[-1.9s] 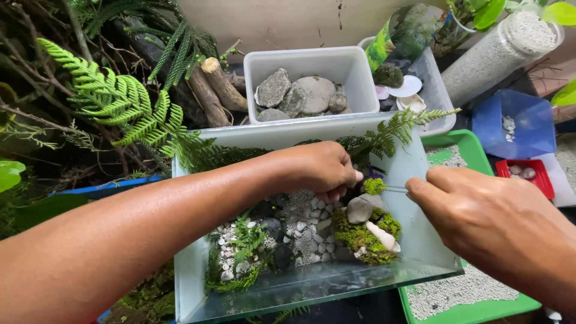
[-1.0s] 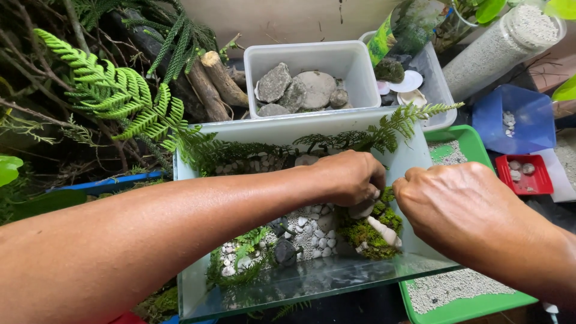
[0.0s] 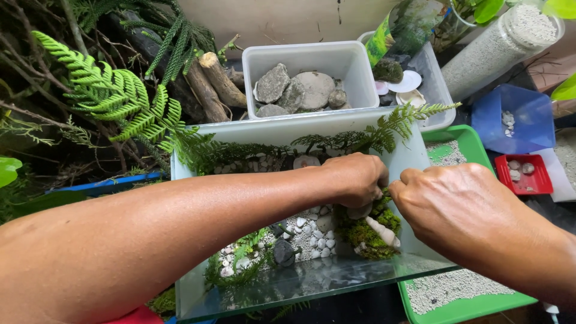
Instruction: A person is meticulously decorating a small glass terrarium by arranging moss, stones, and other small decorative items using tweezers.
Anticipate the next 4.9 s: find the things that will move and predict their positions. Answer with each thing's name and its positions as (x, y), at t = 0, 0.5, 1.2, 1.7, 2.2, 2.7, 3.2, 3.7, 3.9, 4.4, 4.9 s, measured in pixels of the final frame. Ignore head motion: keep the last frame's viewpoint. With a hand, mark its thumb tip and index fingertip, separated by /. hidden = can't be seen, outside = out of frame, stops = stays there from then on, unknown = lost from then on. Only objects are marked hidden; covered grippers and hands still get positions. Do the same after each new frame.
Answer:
left hand: (381, 197)/(383, 194) (372, 204)/(367, 200) (357, 206)/(364, 194) (368, 198)/(373, 197) (371, 194)/(370, 197) (369, 193)/(370, 193) (371, 195)/(375, 199) (367, 195)/(374, 201) (371, 194)/(375, 197) (370, 194)/(374, 201) (367, 195)/(379, 198)
right hand: (424, 200)/(423, 211) (419, 200)/(426, 209) (416, 197)/(416, 210) (420, 198)/(414, 208) (417, 200)/(417, 213) (418, 196)/(418, 208) (419, 198)/(414, 209) (417, 201)/(415, 209) (422, 194)/(415, 204) (414, 194)/(412, 202) (414, 191)/(412, 202)

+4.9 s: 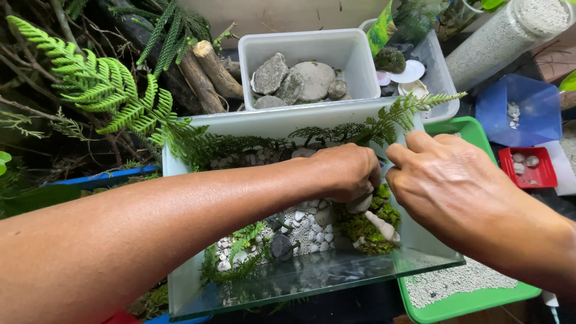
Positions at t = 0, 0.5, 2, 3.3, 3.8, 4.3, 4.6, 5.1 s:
metal tweezers: (383, 160) (383, 160) (405, 182) (397, 180) (387, 179) (395, 185) (394, 185) (388, 184)
left hand: (367, 188)/(379, 192) (368, 189)/(376, 194) (386, 179)/(376, 188) (385, 118)/(383, 178) (383, 116)/(381, 173) stops
right hand: (415, 184)/(412, 196) (416, 188)/(415, 200) (434, 194)/(439, 198) (413, 191)/(411, 176) (404, 188)/(401, 172) (408, 195)/(407, 179) (408, 193)/(407, 180) (417, 180)/(400, 177)

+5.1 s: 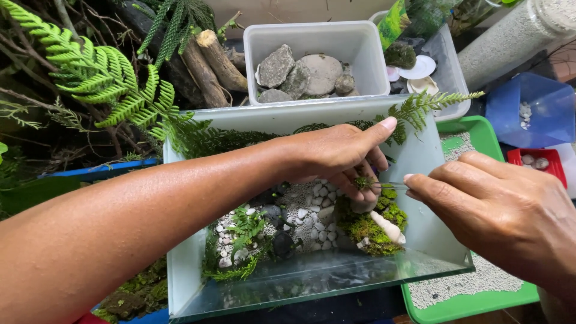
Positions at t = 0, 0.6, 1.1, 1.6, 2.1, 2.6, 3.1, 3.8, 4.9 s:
metal tweezers: (397, 186) (414, 178) (400, 178) (386, 158) stops
small dark green moss tuft: (363, 182) (382, 177) (381, 179) (375, 181) (374, 184) (374, 184) hidden hidden hidden
left hand: (394, 118)/(386, 174) (374, 164)/(369, 180) (368, 174)/(361, 185) (366, 177)/(371, 181) (366, 183)/(376, 180) (366, 184)/(377, 182) (362, 184)/(375, 187) stops
right hand: (428, 184)/(411, 180) (432, 182)/(435, 180) (437, 176)/(443, 195) (427, 178)/(423, 191) (425, 178)/(423, 189) (423, 180)/(418, 192) (425, 183)/(423, 194) (424, 185)/(419, 194) (428, 185)/(425, 198)

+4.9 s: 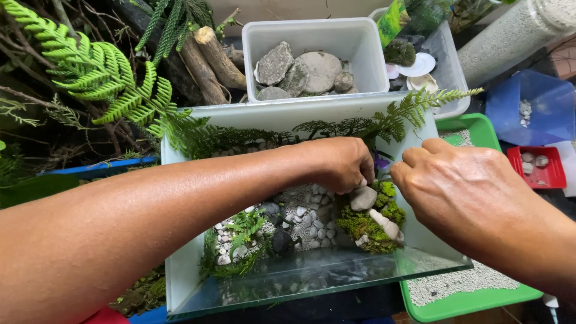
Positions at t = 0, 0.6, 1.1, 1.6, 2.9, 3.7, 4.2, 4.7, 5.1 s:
metal tweezers: (386, 157) (388, 176) (385, 156) (393, 178) (468, 211) (465, 216) (470, 217) (472, 208) (464, 207)
left hand: (361, 182)/(373, 187) (364, 183)/(377, 189) (364, 183)/(376, 189) (365, 182)/(375, 189) (62, 260)/(9, 221) (93, 308)/(103, 276) (111, 286)/(118, 281) (118, 300)/(113, 275) (120, 294)/(110, 273)
right hand: (427, 182)/(425, 194) (427, 180)/(426, 195) (426, 186)/(423, 199) (435, 185)/(436, 201) (495, 227)/(488, 209) (490, 231)/(486, 213) (490, 232)/(489, 216) (497, 224)/(496, 209) (491, 223)/(488, 206)

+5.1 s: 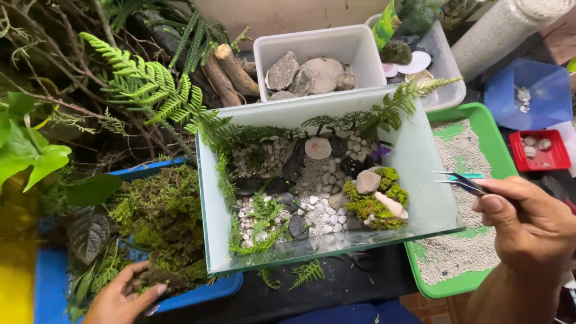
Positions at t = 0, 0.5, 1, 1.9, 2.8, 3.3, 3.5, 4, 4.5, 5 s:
metal tweezers: (463, 182) (460, 190) (452, 186) (449, 192) (448, 187) (454, 181) (451, 182) (447, 185) (411, 179) (393, 180)
leafy green moss clump: hidden hidden hidden (124, 260) (165, 179) (156, 181) (158, 177) (275, 178) (351, 183) (358, 187)
left hand: (161, 278)/(151, 262) (140, 267)/(141, 249) (153, 287)/(138, 263) (133, 263)/(130, 248) (150, 183)/(150, 156) (143, 183)/(131, 150) (133, 171)/(143, 150) (257, 173)/(273, 147) (353, 166)/(358, 159) (363, 171)/(371, 161)
right hand: (487, 194)/(484, 179) (481, 202)/(480, 190) (474, 199)/(473, 184) (467, 203)/(467, 187) (475, 201)/(469, 182) (483, 194)/(477, 176) (481, 195)/(476, 175) (481, 203)/(474, 175) (449, 188)/(426, 164) (440, 172)/(407, 172)

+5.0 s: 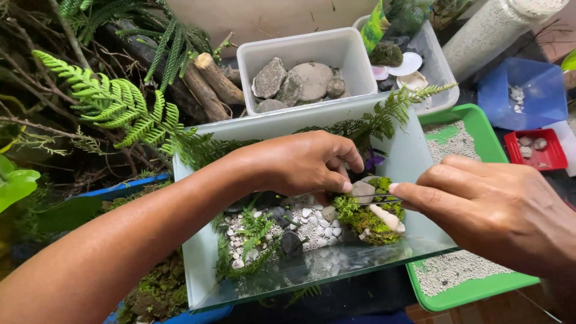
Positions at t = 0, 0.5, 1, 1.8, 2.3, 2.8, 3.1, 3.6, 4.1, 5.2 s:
metal tweezers: (383, 198) (376, 197) (390, 192) (376, 186) (380, 187) (376, 182) (380, 184) (383, 188) (382, 193) (377, 189)
leafy green moss clump: (347, 205) (349, 205) (360, 196) (362, 194) (364, 192) stops
left hand: (351, 187)/(360, 174) (357, 187)/(365, 175) (357, 171)/(360, 181) (348, 189)/(355, 187) (350, 192)/(357, 182) (351, 195)/(363, 182) (353, 197)/(349, 199) (355, 198)/(355, 193) (353, 206)/(359, 187) (345, 197)/(350, 188)
right hand: (432, 190)/(397, 190) (414, 190)/(394, 193) (430, 186)/(407, 187) (414, 189)/(408, 194) (420, 189)/(415, 196) (416, 189)/(412, 194) (420, 186)/(414, 193) (423, 192)/(420, 203) (418, 197)/(416, 204) (414, 194)/(404, 196)

